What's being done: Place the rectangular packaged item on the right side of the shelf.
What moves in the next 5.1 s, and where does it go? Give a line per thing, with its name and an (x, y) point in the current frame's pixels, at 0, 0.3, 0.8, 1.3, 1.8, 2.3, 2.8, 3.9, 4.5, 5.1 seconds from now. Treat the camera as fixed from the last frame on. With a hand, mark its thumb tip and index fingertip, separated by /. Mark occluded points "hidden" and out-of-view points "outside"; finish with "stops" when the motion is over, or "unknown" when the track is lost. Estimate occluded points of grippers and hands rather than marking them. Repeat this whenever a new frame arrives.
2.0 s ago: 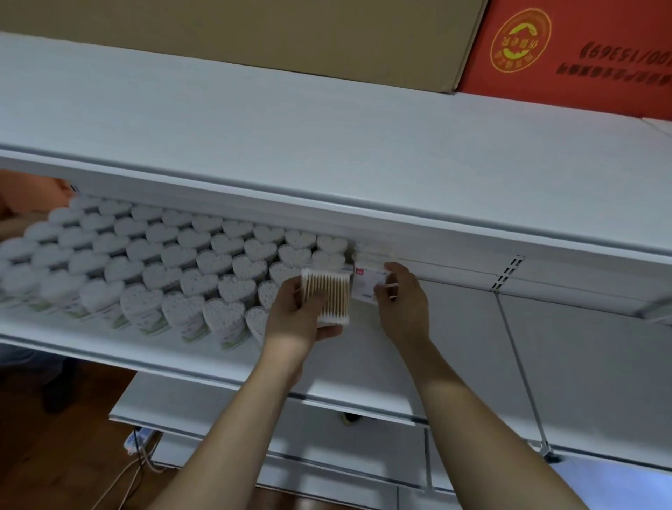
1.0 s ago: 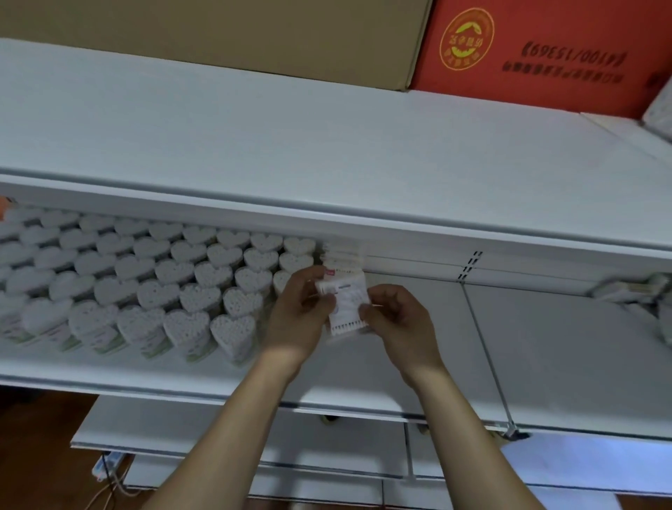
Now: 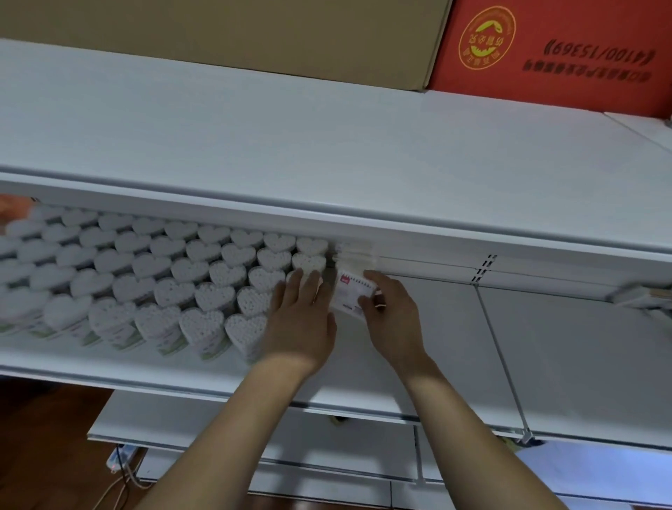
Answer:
left hand: (329, 309)/(322, 280) (328, 310)/(321, 273) (332, 310)/(323, 273) (495, 357)/(474, 308) outside outside outside outside outside outside
right hand: (365, 298)/(365, 274) (362, 301)/(359, 276) (366, 305)/(369, 270) (515, 366)/(541, 336) outside outside outside outside outside outside

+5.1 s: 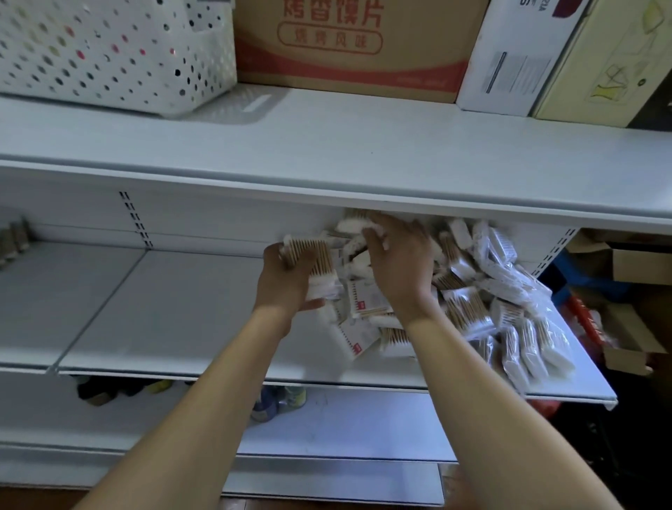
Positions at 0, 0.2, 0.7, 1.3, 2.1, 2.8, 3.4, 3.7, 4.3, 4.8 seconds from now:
cotton swab packet: hidden hidden (367, 260) (320, 277) (29, 299) outside outside outside hidden hidden
cotton swab packet: (360, 224) (335, 254) (316, 280) (280, 279) outside outside outside outside outside outside
cotton swab packet: (311, 263) hidden hidden hidden hidden hidden hidden hidden outside outside
left hand: (310, 247)/(295, 246) (313, 239)/(307, 245) (321, 264)/(293, 256) (290, 263)/(279, 268) outside outside outside outside outside outside
right hand: (372, 229)/(373, 220) (352, 274)/(354, 262) (376, 261)/(380, 238) (338, 304)/(337, 289) (2, 316)/(11, 298) outside outside outside outside outside

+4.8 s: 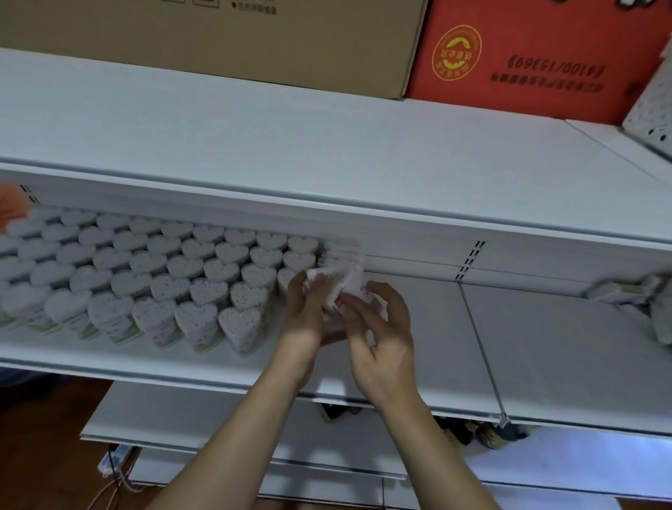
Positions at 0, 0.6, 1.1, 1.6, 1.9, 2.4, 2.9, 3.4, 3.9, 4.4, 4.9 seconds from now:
cotton swab packet: (351, 297) (368, 310) (339, 311) (344, 313) hidden hidden hidden hidden hidden hidden hidden
cotton swab packet: (318, 284) (298, 288) (290, 300) (313, 303) (361, 291) (351, 305) (343, 301) (335, 321) (343, 324) hidden hidden
cotton swab packet: hidden hidden hidden (284, 301) (304, 305) (318, 299) (318, 320) (292, 319) (311, 319) (350, 315) (340, 333)
left hand: (323, 276)/(314, 266) (287, 277)/(277, 266) (279, 287)/(269, 276) (304, 292)/(286, 274) (292, 284)/(290, 274) (327, 294)/(320, 275) (335, 308)/(321, 294) (280, 302)/(271, 282) (300, 304)/(303, 293) (329, 311)/(330, 290) (322, 326)/(327, 305)
right hand: (351, 312)/(343, 300) (374, 312)/(380, 284) (348, 318)/(352, 291) (350, 299)/(347, 292) (357, 298)/(370, 298) (360, 309)/(369, 284) (362, 307)/(362, 288) (347, 317)/(339, 302) (358, 307)/(357, 295) (370, 328)/(373, 315) (353, 336)/(347, 302)

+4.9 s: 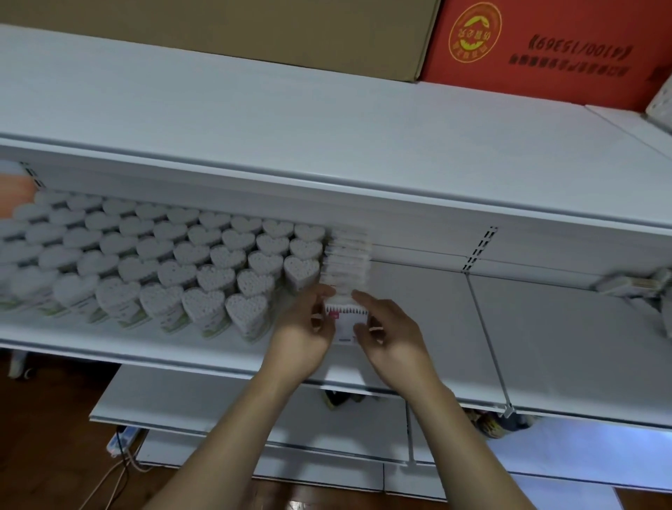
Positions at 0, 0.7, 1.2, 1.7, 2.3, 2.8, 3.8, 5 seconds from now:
left hand: (328, 315)/(334, 293) (316, 336)/(323, 300) (393, 341)/(386, 303) (665, 430)/(632, 378) outside outside outside outside
right hand: (360, 324)/(354, 290) (348, 333)/(356, 293) (421, 359)/(437, 327) outside outside outside outside outside

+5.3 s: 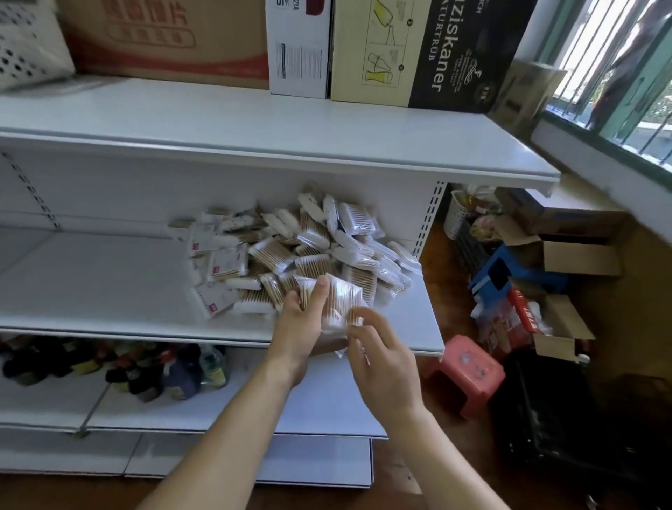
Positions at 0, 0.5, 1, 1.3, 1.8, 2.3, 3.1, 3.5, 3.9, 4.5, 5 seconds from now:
cotton swab packet: hidden (352, 312) (364, 316) (304, 302) (91, 319) outside outside outside outside outside outside
cotton swab packet: (338, 303) (303, 316) (299, 315) (259, 306) (22, 339) outside outside outside outside outside outside
left hand: (330, 273)/(321, 285) (305, 301)/(291, 291) (301, 300)/(288, 290) (280, 288)/(257, 282) (45, 319)/(31, 317) outside outside outside outside outside outside
right hand: (357, 333)/(353, 330) (347, 329)/(361, 302) (351, 324)/(364, 300) (299, 325)/(309, 293) (83, 328)/(123, 287) outside outside outside outside outside outside

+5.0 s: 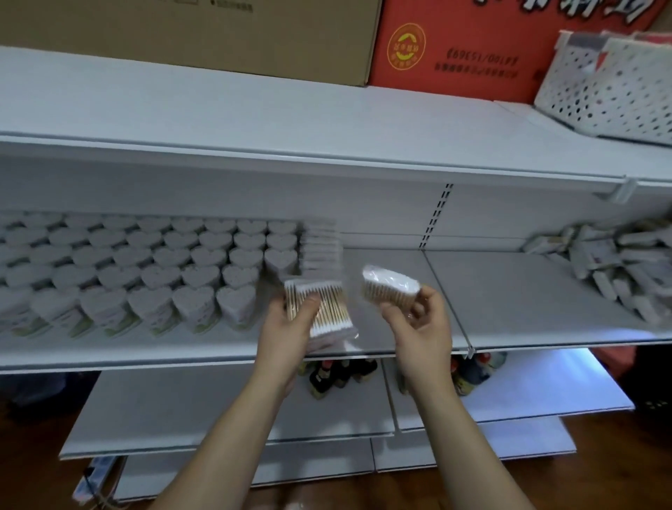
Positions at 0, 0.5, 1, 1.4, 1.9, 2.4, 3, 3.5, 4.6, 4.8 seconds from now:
cotton swab packet: (390, 288) (408, 288) (392, 254) (354, 245) (357, 242) (370, 225) (370, 225) (370, 225) hidden hidden
cotton swab packet: (322, 310) (364, 279) (358, 266) (324, 268) (329, 264) (397, 255) (397, 270) (368, 251) (368, 233) (368, 233)
cotton swab packet: hidden hidden hidden hidden hidden (351, 259) (363, 255) (334, 260) (392, 253) (392, 254)
left hand: (316, 294)/(310, 283) (382, 283)/(364, 268) (354, 251)/(345, 248) (324, 251)/(304, 248) (326, 246)/(313, 243) (346, 243)/(353, 247) (379, 259)/(367, 248) (327, 252)/(331, 250) (371, 255)/(361, 239) (373, 256)/(363, 240)
right hand: (383, 304)/(398, 291) (425, 289)/(415, 271) (398, 253)/(395, 237) (368, 242)/(359, 230) (369, 241)/(369, 225) (398, 266)/(405, 257) (404, 267)/(408, 249) (376, 250)/(372, 233) (408, 268)/(409, 251) (412, 263)/(410, 250)

